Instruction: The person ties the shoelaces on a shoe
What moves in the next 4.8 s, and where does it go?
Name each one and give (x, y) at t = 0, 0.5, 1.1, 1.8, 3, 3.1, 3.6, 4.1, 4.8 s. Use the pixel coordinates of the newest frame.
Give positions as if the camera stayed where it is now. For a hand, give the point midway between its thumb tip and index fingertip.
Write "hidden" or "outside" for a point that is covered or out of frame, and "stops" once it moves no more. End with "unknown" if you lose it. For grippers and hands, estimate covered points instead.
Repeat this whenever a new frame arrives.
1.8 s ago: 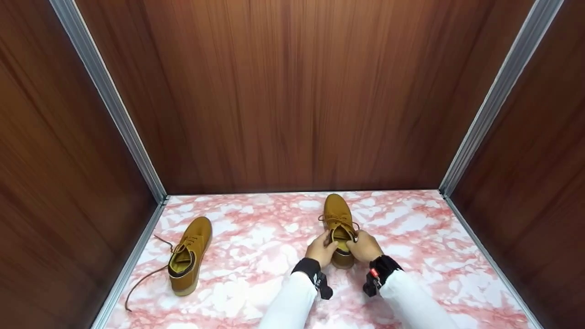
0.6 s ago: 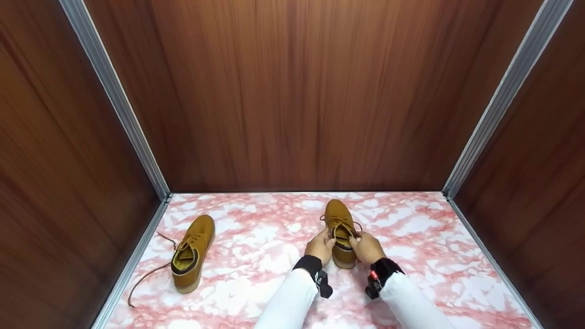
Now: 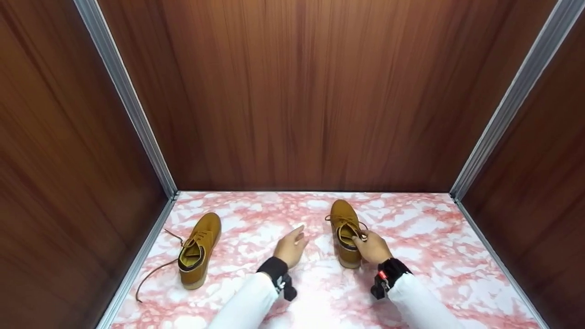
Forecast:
tan lace-up shoe: (198, 249) (198, 249) (198, 249) (199, 250) (252, 246) (259, 246) (287, 251) (301, 256) (305, 263)
left hand: (311, 228) (273, 225) (214, 223) (189, 254) (243, 248) (250, 248) (277, 252) (292, 257) (303, 264)
right hand: (360, 230) (361, 231) (360, 233) (359, 239) (356, 242) (357, 241) (342, 232) (317, 244) (317, 255)

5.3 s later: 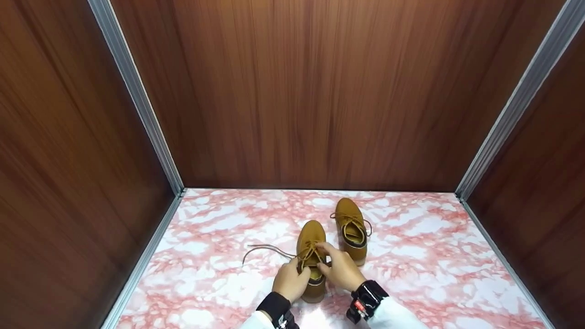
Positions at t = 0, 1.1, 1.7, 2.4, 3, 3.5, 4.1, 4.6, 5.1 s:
left hand: (310, 261) (314, 264) (313, 265) (314, 264) (312, 252) (308, 249) (310, 245) (309, 240) (300, 236)
right hand: (321, 251) (319, 245) (320, 248) (319, 236) (331, 233) (335, 235) (338, 225) (343, 216) (349, 213)

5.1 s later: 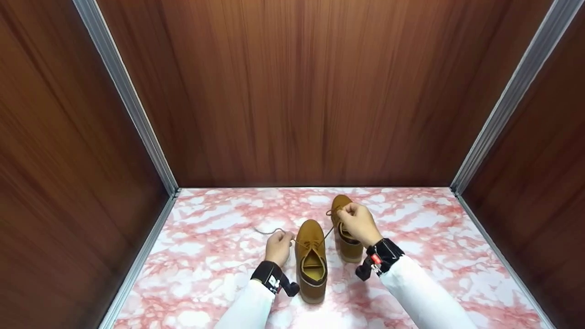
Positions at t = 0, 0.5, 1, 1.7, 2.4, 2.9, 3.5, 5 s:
left hand: (296, 235) (298, 225) (312, 222) (313, 229) (315, 237) (323, 238) (324, 236) (322, 232)
right hand: (345, 211) (347, 210) (348, 211) (348, 211) (345, 210) (333, 206) (318, 204) (328, 201)

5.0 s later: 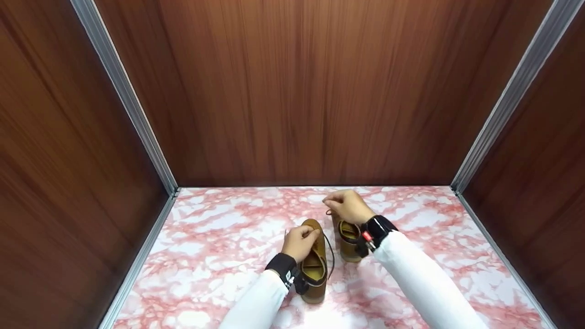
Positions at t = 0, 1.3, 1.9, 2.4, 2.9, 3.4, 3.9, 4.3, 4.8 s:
right hand: (328, 200) (327, 241) (342, 250) (348, 253) (350, 249) (346, 237) (338, 231) (332, 232) (325, 238)

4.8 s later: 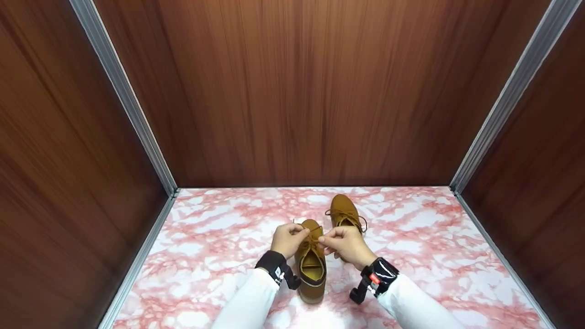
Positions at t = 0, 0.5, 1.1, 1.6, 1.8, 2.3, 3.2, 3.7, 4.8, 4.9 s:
left hand: (312, 228) (311, 232) (309, 236) (308, 241) stops
right hand: (324, 238) (321, 243) (318, 246) (326, 248) (332, 238) (328, 224) (317, 239) (319, 240) (330, 208) (331, 207)

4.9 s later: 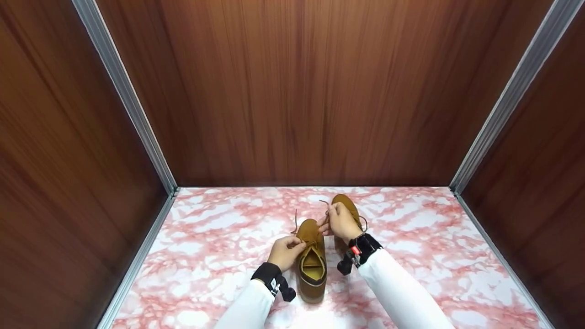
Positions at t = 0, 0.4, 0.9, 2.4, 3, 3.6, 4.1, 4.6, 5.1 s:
left hand: (309, 243) (311, 239) (307, 231) (293, 215) (293, 214) (290, 218) (287, 222) (283, 228) (282, 231)
right hand: (332, 206) (331, 209) (329, 216) (345, 206) (341, 206) (357, 207) (365, 213) (370, 219) (374, 224)

